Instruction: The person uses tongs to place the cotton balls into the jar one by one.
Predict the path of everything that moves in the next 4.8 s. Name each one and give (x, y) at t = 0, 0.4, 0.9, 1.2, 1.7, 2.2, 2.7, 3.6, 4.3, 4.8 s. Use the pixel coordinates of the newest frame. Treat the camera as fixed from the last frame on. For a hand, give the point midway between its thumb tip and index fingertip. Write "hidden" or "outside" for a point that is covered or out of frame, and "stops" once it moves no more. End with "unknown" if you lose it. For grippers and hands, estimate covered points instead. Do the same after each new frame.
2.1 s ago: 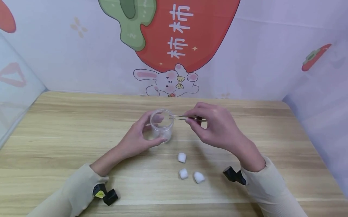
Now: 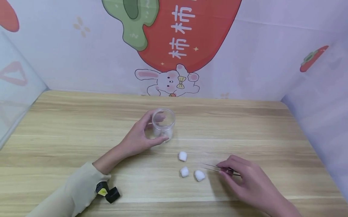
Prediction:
metal tweezers: (221, 169) (223, 177) (220, 176) (219, 177) (220, 175) (221, 165) (219, 150) (211, 133) (203, 120) (196, 117)
white cotton ball: (200, 175) (200, 175) (200, 175) (199, 175) (200, 173) (199, 161) (198, 145) (189, 127) (182, 115) (174, 111)
right hand: (220, 174) (222, 181) (218, 181) (215, 181) (217, 179) (217, 168) (215, 154) (205, 136) (199, 123) (192, 120)

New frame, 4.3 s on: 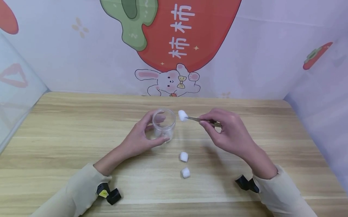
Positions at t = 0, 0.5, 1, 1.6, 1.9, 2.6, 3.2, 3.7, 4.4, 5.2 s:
metal tweezers: (204, 121) (197, 117) (195, 119) (193, 120) (195, 120) (197, 131) (199, 143) (202, 155) (210, 167) (205, 173)
white cotton ball: (183, 115) (175, 112) (172, 114) (163, 127) stops
right hand: (200, 124) (193, 120) (190, 121) (189, 123) (191, 123) (193, 133) (196, 146) (200, 157) (206, 172) (201, 176)

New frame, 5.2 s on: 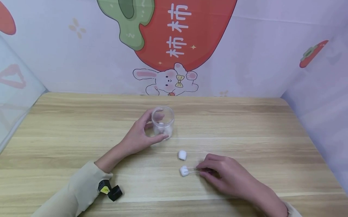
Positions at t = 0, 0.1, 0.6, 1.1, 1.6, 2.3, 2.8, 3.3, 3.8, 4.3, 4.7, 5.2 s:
metal tweezers: (203, 171) (203, 170) (203, 169) (206, 160) (210, 145) (205, 136) (203, 130) (198, 121) (196, 115) (192, 113) stops
white cotton ball: (184, 171) (184, 171) (184, 170) (187, 159) (191, 142) (185, 133) (182, 127) (177, 119) (176, 114) (173, 112) stops
right hand: (199, 174) (199, 174) (200, 172) (205, 163) (208, 148) (202, 139) (199, 133) (193, 126) (191, 119) (188, 117) stops

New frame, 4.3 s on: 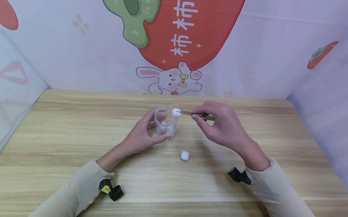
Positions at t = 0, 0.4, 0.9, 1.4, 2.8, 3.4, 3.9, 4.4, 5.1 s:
metal tweezers: (196, 114) (196, 114) (195, 116) (195, 116) (205, 142) (207, 152) (205, 155) (203, 155) (202, 151)
white cotton ball: (176, 112) (176, 112) (174, 114) (169, 123) stops
right hand: (192, 118) (192, 118) (190, 120) (191, 120) (204, 145) (202, 154) (202, 158) (199, 158) (199, 155)

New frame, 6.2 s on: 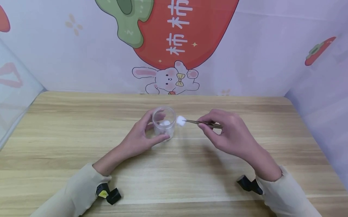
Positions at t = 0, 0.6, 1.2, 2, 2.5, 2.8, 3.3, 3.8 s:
metal tweezers: (202, 123) (197, 112) (194, 115) (195, 114) (197, 117) (196, 132) (193, 139) (192, 140)
white cotton ball: (181, 121) (175, 109) (173, 114) (167, 123) stops
right hand: (199, 127) (194, 117) (191, 119) (192, 118) (194, 120) (193, 126) (191, 125) (188, 126)

